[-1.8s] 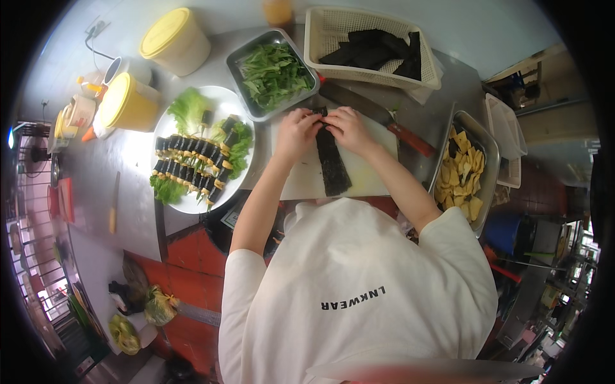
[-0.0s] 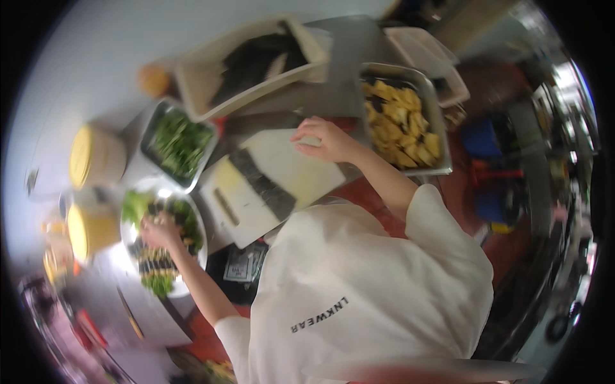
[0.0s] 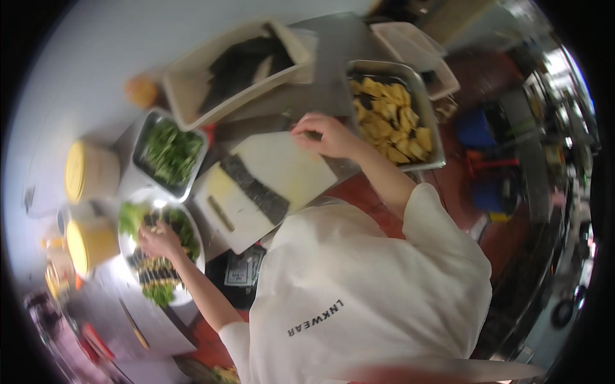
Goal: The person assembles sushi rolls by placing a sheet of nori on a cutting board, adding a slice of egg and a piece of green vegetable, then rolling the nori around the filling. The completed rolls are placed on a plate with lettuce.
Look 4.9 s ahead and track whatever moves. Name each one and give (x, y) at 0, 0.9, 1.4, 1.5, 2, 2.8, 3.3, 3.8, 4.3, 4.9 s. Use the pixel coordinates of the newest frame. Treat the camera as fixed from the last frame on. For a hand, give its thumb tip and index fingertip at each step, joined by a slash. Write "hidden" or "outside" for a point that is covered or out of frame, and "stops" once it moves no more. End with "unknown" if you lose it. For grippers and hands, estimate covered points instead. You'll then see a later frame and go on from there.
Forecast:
yellow egg slice: hidden (332, 95) (262, 194) stops
green vegetable sprig: hidden hidden hidden hidden hidden (186, 166) (182, 181) (181, 174) (178, 171) (261, 192)
left hand: (155, 223)/(141, 222) (273, 205)/(244, 183) (284, 208)/(238, 179) (282, 205)/(238, 180) (274, 201)/(241, 183) (197, 173)/(183, 171) (173, 183)/(172, 179) (173, 180)/(170, 176) (188, 172)/(169, 161) (259, 199)/(257, 194)
right hand: (302, 142)/(299, 135) (345, 84)/(341, 79) (265, 183)/(259, 176) (256, 172)/(249, 167) (199, 151)/(198, 149) (176, 157)/(174, 155) (181, 151)/(176, 138) (179, 168)/(177, 165) (181, 171)/(177, 169) (269, 188)/(266, 186)

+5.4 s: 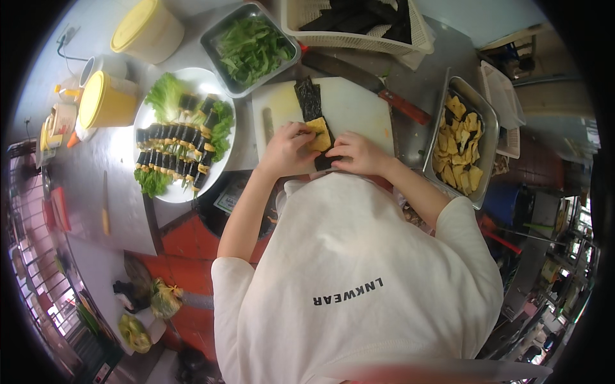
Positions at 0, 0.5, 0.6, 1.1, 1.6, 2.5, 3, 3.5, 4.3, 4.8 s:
yellow egg slice: (319, 134) (317, 134) (316, 130) (316, 126) (316, 124) (312, 126) (310, 120) hidden hidden (303, 122)
green vegetable sprig: (315, 135) (313, 136) hidden hidden hidden hidden hidden hidden hidden (295, 121)
left hand: (314, 153)/(314, 137) (320, 160)/(313, 135) (319, 154)/(314, 135) (312, 134)/(313, 128) (309, 136)/(310, 128) (309, 141)/(309, 126) (305, 129)/(305, 121) (308, 134)/(313, 124) (305, 125)/(306, 113) (322, 152)/(324, 145)
right hand: (336, 164)/(333, 157) (328, 152)/(329, 150) (324, 145)/(326, 141) (324, 146)/(319, 135) (323, 141)/(319, 134) (321, 135)/(317, 125) (320, 129)/(314, 121) (321, 126)/(317, 119) (322, 125)/(312, 114) (321, 123)/(313, 115)

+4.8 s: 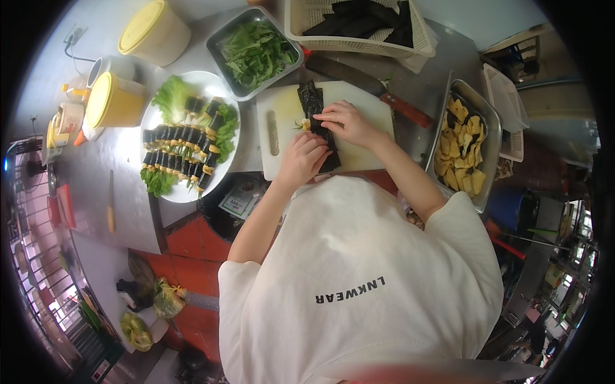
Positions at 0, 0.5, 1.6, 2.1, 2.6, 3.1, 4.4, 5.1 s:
dark nori strip: (316, 125) (316, 123) (313, 107) (310, 93) (311, 90) (308, 85) (199, 113) (199, 113)
yellow egg slice: hidden hidden hidden hidden hidden hidden (461, 113) (477, 147)
left hand: (325, 155)/(327, 148) (325, 173)/(324, 165) (308, 117)/(307, 105) (306, 108)/(307, 98) (305, 98)/(307, 86) (301, 93)/(302, 78) (294, 127)/(290, 113) (313, 142)/(307, 128)
right hand: (324, 126)/(316, 118) (322, 124)/(316, 118) (321, 111)/(314, 102) (318, 97)/(312, 92) (317, 92)/(312, 85) (315, 93)/(310, 79) (469, 114)/(472, 113) (484, 152)/(486, 155)

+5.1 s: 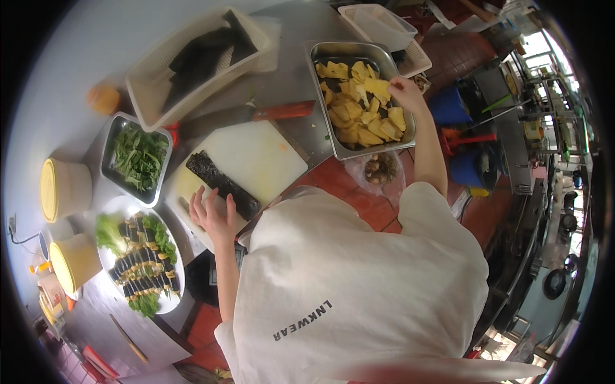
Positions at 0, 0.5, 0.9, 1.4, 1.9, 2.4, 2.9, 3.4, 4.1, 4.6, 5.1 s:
yellow egg slice: (378, 88) (224, 168) (232, 195) (233, 193) stops
green vegetable sprig: hidden hidden hidden hidden (168, 151) (163, 166) (213, 187) (229, 194) (227, 195) (230, 196) (234, 192)
left hand: (229, 196)/(216, 190) (237, 200)/(204, 189) (237, 202)/(207, 185) (227, 195)/(203, 188) (226, 194)/(204, 187) (213, 195)/(198, 190) (208, 191)/(211, 186) (232, 199)/(227, 199) (226, 200)/(225, 201) (146, 178)/(138, 172) (235, 201)/(232, 194)
right hand: (387, 88)/(391, 89) (245, 170)/(241, 167) (235, 192)/(230, 189) (168, 158)/(169, 146) (166, 154)/(166, 144) (168, 166)/(168, 161) (223, 189)/(220, 184) (240, 191)/(235, 190) (240, 194)/(237, 192) (239, 193)/(232, 195) (239, 186)/(233, 181)

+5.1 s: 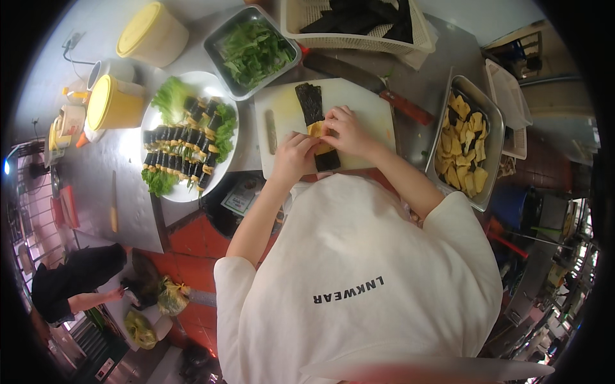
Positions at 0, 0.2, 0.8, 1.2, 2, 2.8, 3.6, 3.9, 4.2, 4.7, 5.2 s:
green vegetable sprig: (318, 140) (322, 139) (326, 150) (325, 144) hidden hidden (311, 136) (308, 133) hidden hidden hidden
left hand: (315, 147)/(317, 140) (314, 149)/(321, 141) (324, 160)/(319, 143) (316, 149)/(319, 143) (316, 146)/(317, 142) (314, 141)/(313, 138) (325, 158)/(308, 124) (332, 171)/(330, 152) (318, 146)/(319, 137) (315, 142)/(315, 131) (314, 139)/(313, 127)
right hand: (324, 138)/(323, 131) (334, 149)/(331, 141) (335, 150)/(336, 149) (334, 148)/(332, 144) (331, 150)/(332, 141) (337, 159)/(335, 151) (324, 136)/(322, 133) (321, 132)/(319, 132) (321, 132)/(319, 132) (327, 138)/(321, 126) (324, 135)/(321, 126)

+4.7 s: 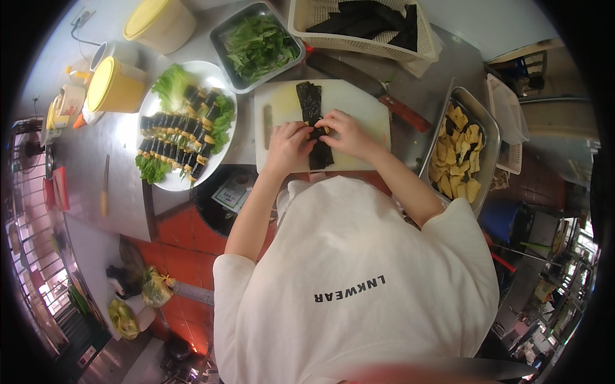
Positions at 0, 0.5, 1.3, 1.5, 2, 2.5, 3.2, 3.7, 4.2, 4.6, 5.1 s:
dark nori strip: (315, 129) (315, 128) (315, 122) (314, 122) (313, 120) (312, 114) (309, 103) (308, 98) (307, 90) (304, 87) (296, 104)
left hand: (311, 141)/(311, 129) (310, 137)/(310, 126) (309, 130)/(309, 122) (308, 127)/(307, 120) (310, 129)/(309, 118) (304, 118)/(304, 111) (301, 109)/(301, 102) (302, 105)/(303, 97) (302, 100)/(303, 91) (292, 84)/(291, 78) (284, 98)/(285, 97)
right hand: (323, 138)/(318, 126) (321, 134)/(318, 125) (324, 143)/(321, 131) (328, 157)/(321, 146) (320, 124)/(316, 116) (320, 123)/(314, 115) (317, 110)/(310, 103) (316, 106)/(309, 98) (313, 95)/(308, 88) (312, 93)/(308, 84) (300, 108)/(295, 94)

